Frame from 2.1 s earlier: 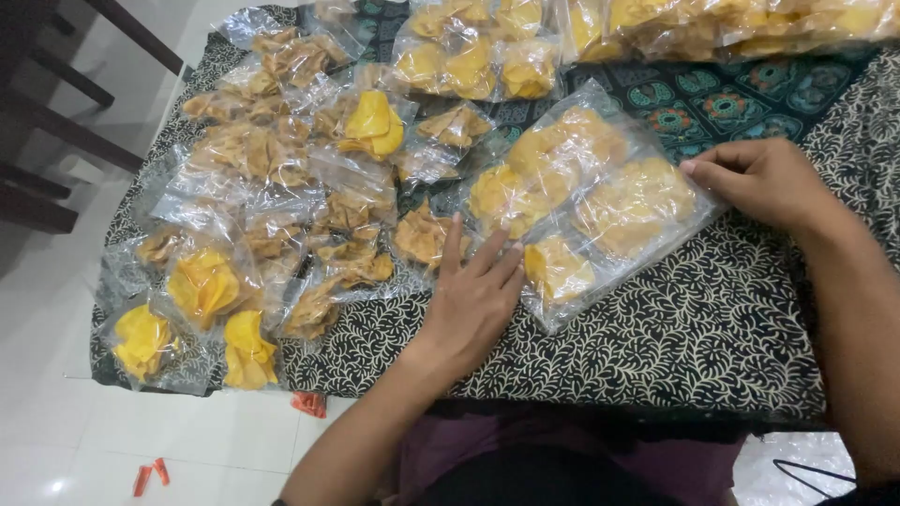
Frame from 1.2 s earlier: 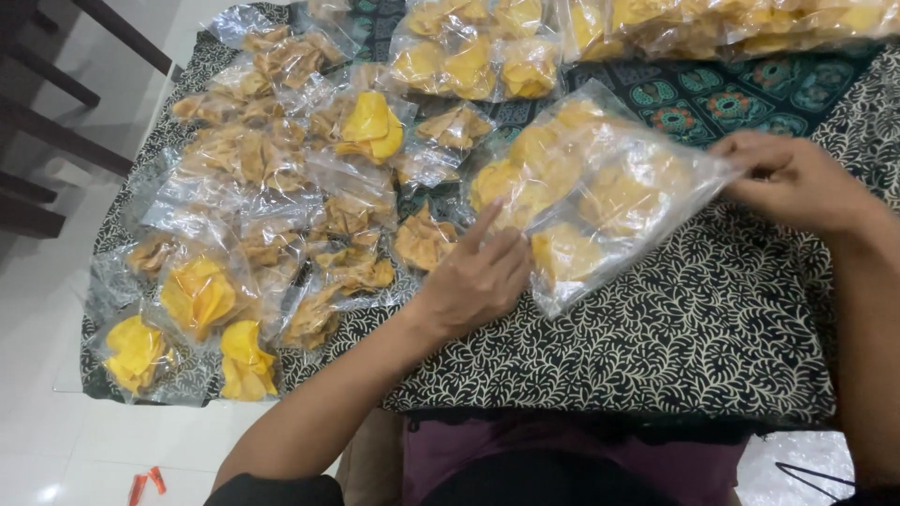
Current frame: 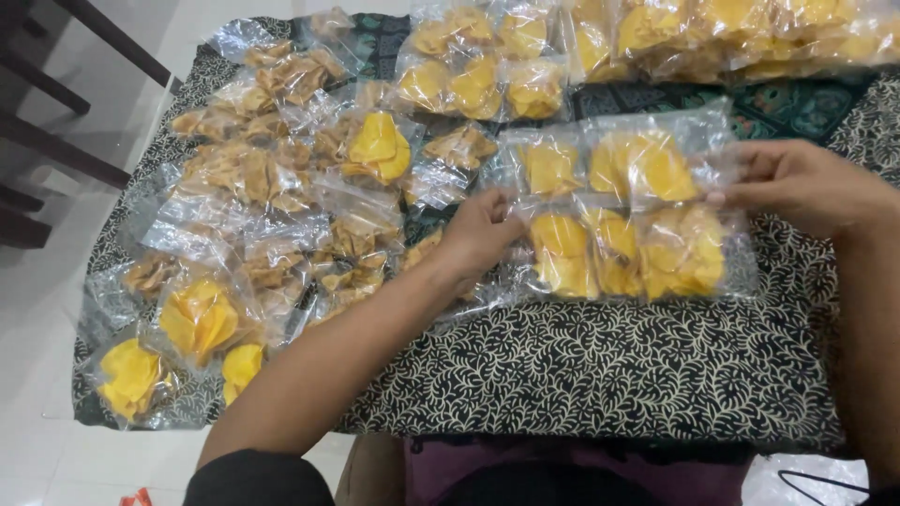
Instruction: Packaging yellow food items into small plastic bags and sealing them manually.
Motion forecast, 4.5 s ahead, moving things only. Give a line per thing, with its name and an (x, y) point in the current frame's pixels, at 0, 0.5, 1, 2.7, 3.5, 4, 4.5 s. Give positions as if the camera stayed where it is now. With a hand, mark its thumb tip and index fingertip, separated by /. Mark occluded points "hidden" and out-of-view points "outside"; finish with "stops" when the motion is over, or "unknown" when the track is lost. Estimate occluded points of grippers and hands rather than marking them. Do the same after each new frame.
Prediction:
large clear bag filled with yellow chip packets: (622, 211) (529, 44) (497, 43) (486, 56) stops
left hand: (523, 228)/(518, 192) (427, 37)/(424, 17) (422, 39)/(397, 7) (614, 237)/(593, 221) (608, 220)/(584, 220) (614, 224)/(590, 226) (623, 206)/(601, 196)
right hand: (718, 201)/(696, 173) (619, 18)/outside (567, 52)/(585, 16) unknown

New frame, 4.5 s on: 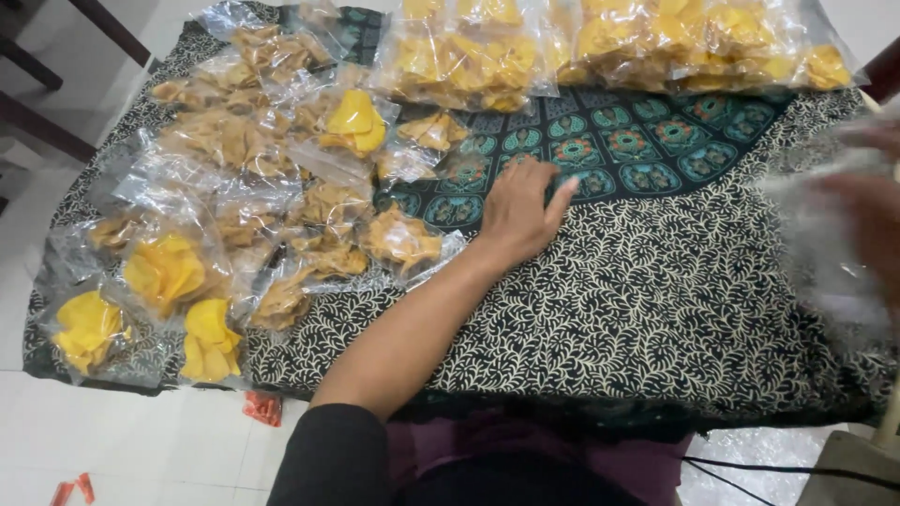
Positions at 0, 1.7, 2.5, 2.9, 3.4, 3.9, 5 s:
large clear plastic bag: (837, 239) (620, 177) (591, 158) (603, 165) (615, 153) (566, 140) (581, 159)
left hand: (575, 181)/(558, 176) (647, 332)/(656, 263) (620, 245)/(635, 241) (628, 245)/(646, 206) (697, 311)/(719, 267) (672, 322)/(675, 221) (522, 196)/(571, 148)
right hand: (849, 225)/(821, 155) (727, 464)/(701, 444) (648, 239)/(607, 217) (642, 263)/(640, 250) (597, 217)/(614, 139) (636, 152)/(615, 174) (713, 138)/(714, 123)

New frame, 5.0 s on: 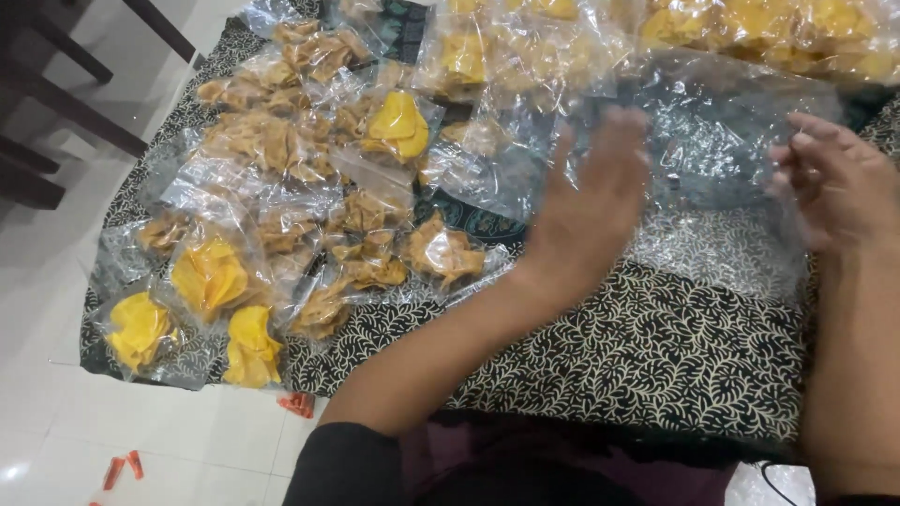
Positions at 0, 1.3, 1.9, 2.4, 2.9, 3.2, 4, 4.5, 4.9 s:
large clear plastic bag: (647, 169) (661, 203) stops
small packet of yellow chips: (397, 125) (564, 154) (597, 145) (600, 240) (591, 246) (611, 200) (592, 183) stops
left hand: (575, 205)/(633, 154) (539, 126)/(567, 126) (551, 141)/(536, 135) (591, 202)/(590, 190) (585, 204)/(589, 195) (586, 200)/(589, 186) (580, 190)/(579, 181) (578, 188)/(578, 179) (573, 183)/(570, 178)
right hand: (794, 141)/(795, 124) (709, 153)/(752, 100) (654, 134)/(646, 133) (613, 181)/(612, 183) (616, 188)/(617, 194) (639, 190)/(636, 186) (616, 190)/(615, 173) (616, 189)/(618, 175) (623, 181)/(632, 180)

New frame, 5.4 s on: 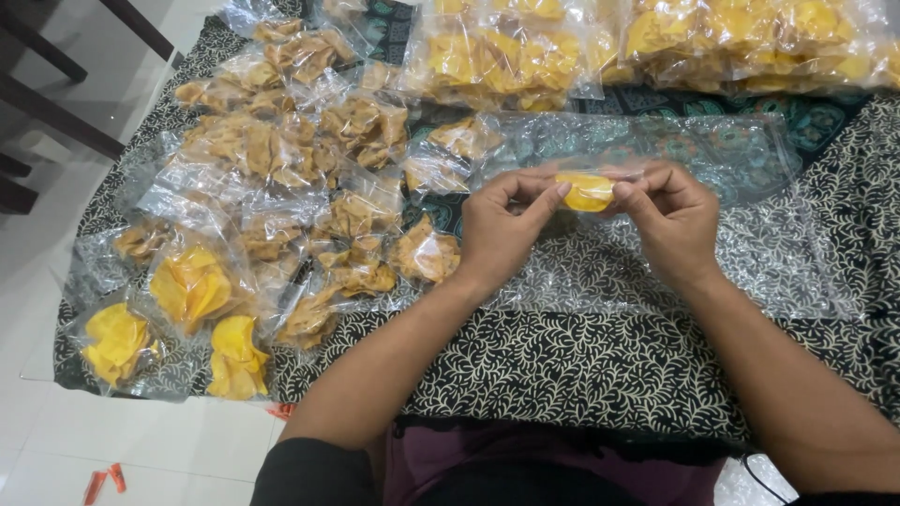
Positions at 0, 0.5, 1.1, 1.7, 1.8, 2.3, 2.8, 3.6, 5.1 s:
large clear plastic bag: (657, 216) (657, 216) (657, 216) (657, 216) (657, 216) (657, 216) (657, 216) (657, 216) (663, 192)
small packet of yellow chips: (585, 191) (584, 188) (577, 196) (577, 198) (576, 199) (563, 199) (557, 184) (710, 95) (843, 131)
left hand: (567, 191)/(558, 189) (567, 188)/(554, 177) (569, 189)/(542, 153) (572, 202)/(550, 161) (570, 208)/(549, 162) (552, 217)/(542, 157) (555, 195)/(531, 149) (652, 292)/(644, 221) (630, 234)/(621, 192)
right hand: (613, 184)/(626, 195) (612, 189)/(631, 212) (618, 192)/(636, 223) (619, 186)/(629, 204) (614, 188)/(628, 203) (596, 201)/(613, 190) (569, 218)/(574, 185) (721, 124)/(743, 98) (865, 144)/(870, 141)

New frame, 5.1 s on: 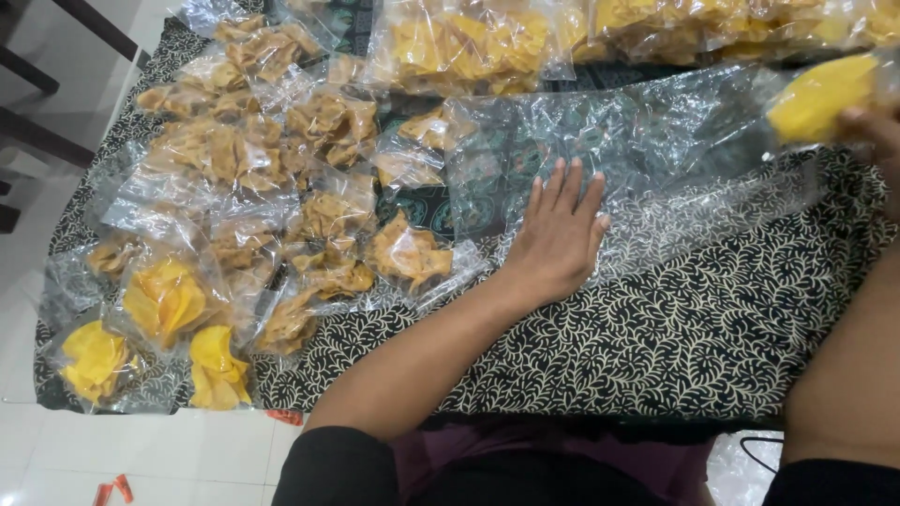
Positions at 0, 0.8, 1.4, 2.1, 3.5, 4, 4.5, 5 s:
large clear plastic bag: (633, 176) (618, 187) (628, 205) (641, 217) (649, 257) (650, 254) (646, 245) (646, 203)
small packet of yellow chips: (824, 98) (687, 181) (695, 160) (592, 195) hidden (527, 164) (526, 153) (497, 143)
left hand: (610, 219)/(599, 176) (649, 260)/(652, 244) (675, 286)/(668, 275) (659, 289)/(708, 267) (571, 181)/(566, 143) (528, 198)/(536, 155) (534, 212)/(550, 170) (538, 186)/(537, 138)
right hand: (846, 110)/(851, 106) (740, 181)/(724, 164) (745, 189)/(741, 178) (635, 208)/(632, 214) (569, 199)/(573, 192) (558, 205)/(553, 178) (562, 221)/(554, 161) (781, 96)/(739, 118)

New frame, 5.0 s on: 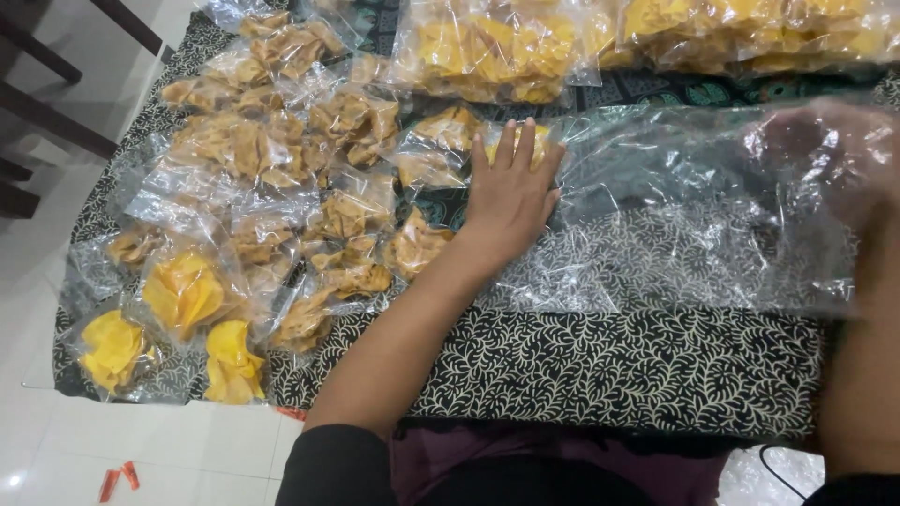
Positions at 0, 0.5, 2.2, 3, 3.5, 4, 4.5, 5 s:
small packet of yellow chips: (111, 350) (111, 350) (111, 350) (111, 350) (111, 350) (119, 331) outside (453, 156)
left hand: (560, 190)/(560, 141) (562, 189)/(563, 138) outside/(851, 491) unknown
right hand: (815, 107)/(768, 128) (818, 147)/(804, 162) (599, 175)/(599, 166) (597, 195)/(593, 174) stops

